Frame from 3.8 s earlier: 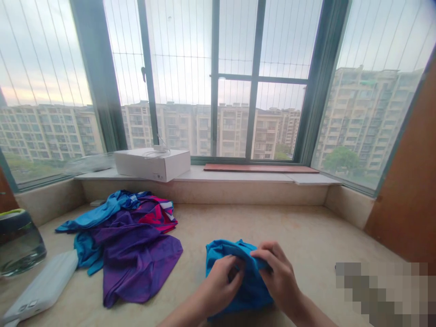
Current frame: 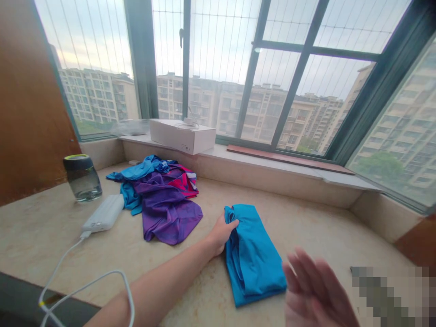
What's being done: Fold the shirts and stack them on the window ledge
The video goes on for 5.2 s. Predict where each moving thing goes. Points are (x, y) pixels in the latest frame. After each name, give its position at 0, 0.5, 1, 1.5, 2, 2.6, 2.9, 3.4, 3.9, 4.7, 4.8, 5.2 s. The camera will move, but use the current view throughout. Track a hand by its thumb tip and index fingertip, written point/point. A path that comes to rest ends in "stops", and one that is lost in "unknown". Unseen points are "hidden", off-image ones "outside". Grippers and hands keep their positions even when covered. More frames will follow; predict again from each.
bright blue shirt: (252, 254) (245, 236) (242, 239) (253, 252) (258, 247) (234, 240) (238, 231) (235, 225) (255, 237) (247, 240) (249, 241) (252, 241)
left hand: (242, 220)/(238, 210) (234, 208)/(230, 202) (231, 207)/(238, 209) (240, 213)/(247, 215) unknown

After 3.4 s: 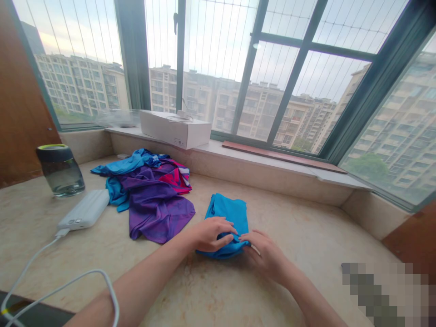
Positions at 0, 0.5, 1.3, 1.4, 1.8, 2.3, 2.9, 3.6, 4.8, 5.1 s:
bright blue shirt: (228, 223) (247, 235) (240, 238) (241, 240) (243, 240) (238, 236) (236, 247) (248, 264) (243, 239) (241, 236)
left hand: (233, 239)/(241, 239) (235, 254)/(236, 234) (228, 216)/(228, 205) (233, 225)/(237, 214) (238, 240)/(243, 229) (239, 241)/(239, 202) (238, 257)/(247, 222) (252, 235)/(255, 238) (246, 225)/(246, 216) (233, 213)/(236, 214)
right hand: (245, 246)/(238, 244) (265, 218)/(261, 218) (255, 230)/(259, 217) (255, 230)/(259, 219) (254, 230)/(257, 220) (258, 237)/(249, 226) (254, 261)/(241, 262) (258, 230)/(258, 219) (239, 246)/(240, 218) (236, 255)/(224, 237)

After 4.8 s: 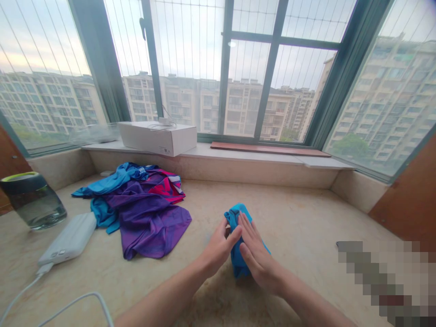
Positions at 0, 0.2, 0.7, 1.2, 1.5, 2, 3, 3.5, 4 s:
bright blue shirt: (243, 238) (240, 236) (231, 230) (228, 221) (233, 218) (242, 213) (299, 192) stops
left hand: (241, 225)/(242, 215) (229, 215)/(232, 215) (213, 208)/(219, 205) (210, 207)/(212, 204) (220, 208)/(220, 204) (235, 216)/(225, 204) (236, 222)/(235, 218) (233, 225)/(233, 226) (229, 217)/(228, 220)
right hand: (238, 247)/(236, 218) (236, 257)/(221, 241) (235, 242)/(238, 218) unknown

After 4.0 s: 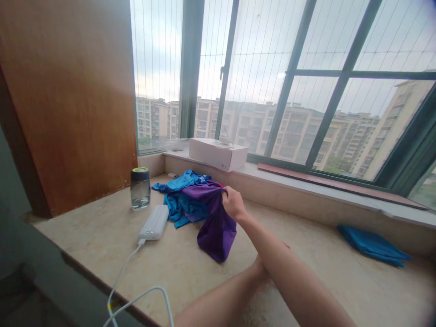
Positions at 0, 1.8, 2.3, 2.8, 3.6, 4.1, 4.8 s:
purple jersey with pink sleeve: (217, 220) (308, 315) (316, 316) (308, 321) outside outside (294, 319)
left hand: (289, 245)/(285, 247) (307, 285)/(310, 286) (277, 226)/(272, 219) (288, 216)/(280, 212) (269, 209)/(268, 203) (293, 236)/(285, 215) (266, 241)/(264, 230)
right hand: (224, 191)/(220, 194) (308, 268)/(304, 242) (347, 252)/(334, 252) (304, 273)/(292, 251) (382, 282)/(339, 258) (430, 240)/(405, 230) (308, 263)/(310, 250)

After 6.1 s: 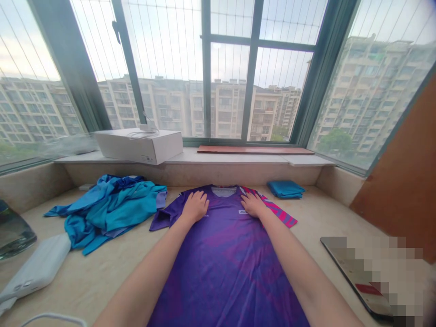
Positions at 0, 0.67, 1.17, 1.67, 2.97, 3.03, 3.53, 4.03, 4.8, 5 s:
purple jersey with pink sleeve: (225, 253) (234, 257) (236, 261) (232, 263) (231, 254) (231, 254) (228, 255) (220, 258) (226, 258) (227, 258)
left hand: (209, 201)/(208, 195) (226, 236)/(224, 224) (227, 243)/(225, 227) (227, 243)/(226, 228) (227, 243)/(225, 228) (227, 244)/(225, 228) (226, 240)/(224, 225) (168, 215)/(165, 216) (205, 232)/(213, 228) (206, 229)/(211, 223)
right hand: (241, 202)/(240, 195) (278, 222)/(282, 226) (285, 211)/(284, 214) (252, 220)/(249, 210) (237, 207)/(241, 199) (239, 204)/(244, 198) (232, 208)/(236, 200) (234, 206)/(236, 202) stops

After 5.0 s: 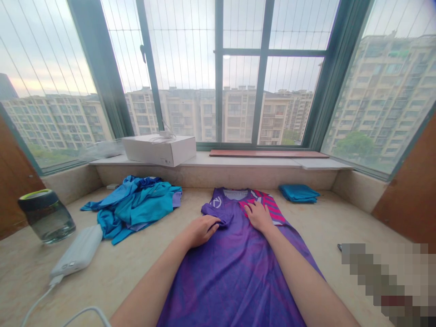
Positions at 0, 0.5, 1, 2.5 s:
left hand: (219, 227)/(223, 222) (220, 230)/(223, 220) (220, 231)/(223, 213) (214, 219)/(210, 212)
right hand: (245, 206)/(246, 203) (225, 220)/(222, 219) (240, 202)/(240, 209) (233, 214)/(239, 206)

